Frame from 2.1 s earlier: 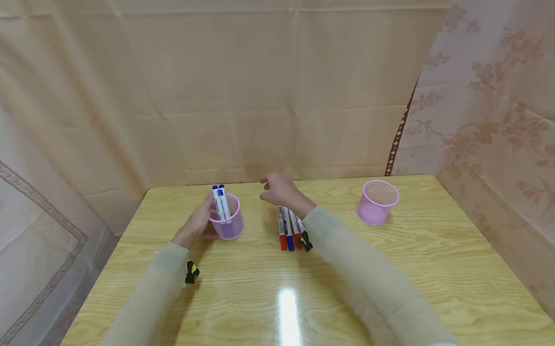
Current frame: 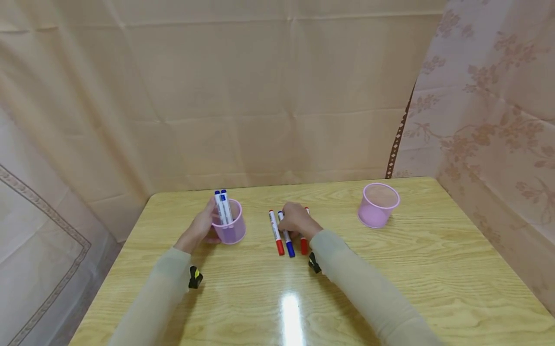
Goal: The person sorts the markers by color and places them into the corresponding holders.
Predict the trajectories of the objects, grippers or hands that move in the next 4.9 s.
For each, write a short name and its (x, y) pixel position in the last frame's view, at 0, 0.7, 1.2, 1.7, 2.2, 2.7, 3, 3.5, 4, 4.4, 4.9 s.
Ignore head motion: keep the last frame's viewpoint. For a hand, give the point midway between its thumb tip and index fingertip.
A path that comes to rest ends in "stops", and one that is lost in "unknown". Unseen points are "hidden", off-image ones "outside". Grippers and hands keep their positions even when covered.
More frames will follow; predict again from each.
white marker with blue cap: (287, 235) (280, 234) (279, 234) (282, 232) (276, 222) (257, 216) (247, 211) (240, 205) (234, 197) (232, 194) (228, 188)
right hand: (284, 226) (283, 225) (282, 223) (282, 221) (274, 209) (261, 201) (250, 195) (242, 190) (237, 182) (236, 177) (233, 174)

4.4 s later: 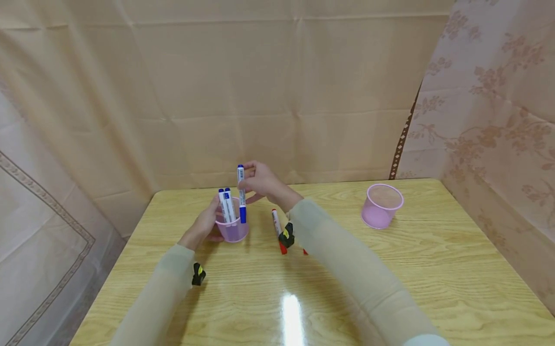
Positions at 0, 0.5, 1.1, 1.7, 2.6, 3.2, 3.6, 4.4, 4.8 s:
white marker with blue cap: (242, 194) (238, 189) (234, 192) (233, 196) (232, 198) stops
right hand: (240, 176) (238, 173) (233, 178) (232, 181) (232, 185) (229, 187) stops

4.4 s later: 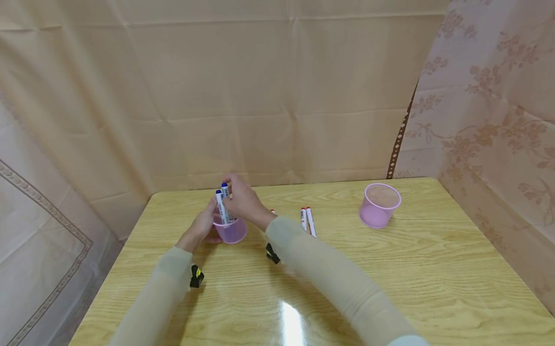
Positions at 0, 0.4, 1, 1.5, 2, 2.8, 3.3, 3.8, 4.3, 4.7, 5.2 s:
right hand: (226, 190) (227, 192) (228, 196) (227, 198) (226, 200) (226, 201) (225, 202) (228, 199) (230, 194) (231, 194) (233, 190)

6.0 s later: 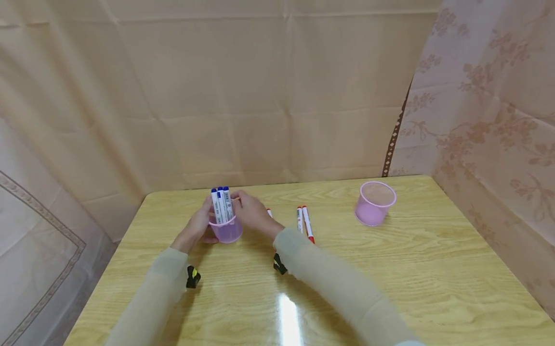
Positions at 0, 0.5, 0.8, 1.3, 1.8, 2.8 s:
left hand: (215, 201) (216, 202) (216, 202) (215, 202) (208, 196) (265, 163)
right hand: (233, 197) (232, 199) (232, 199) (235, 197) (252, 191) (329, 170)

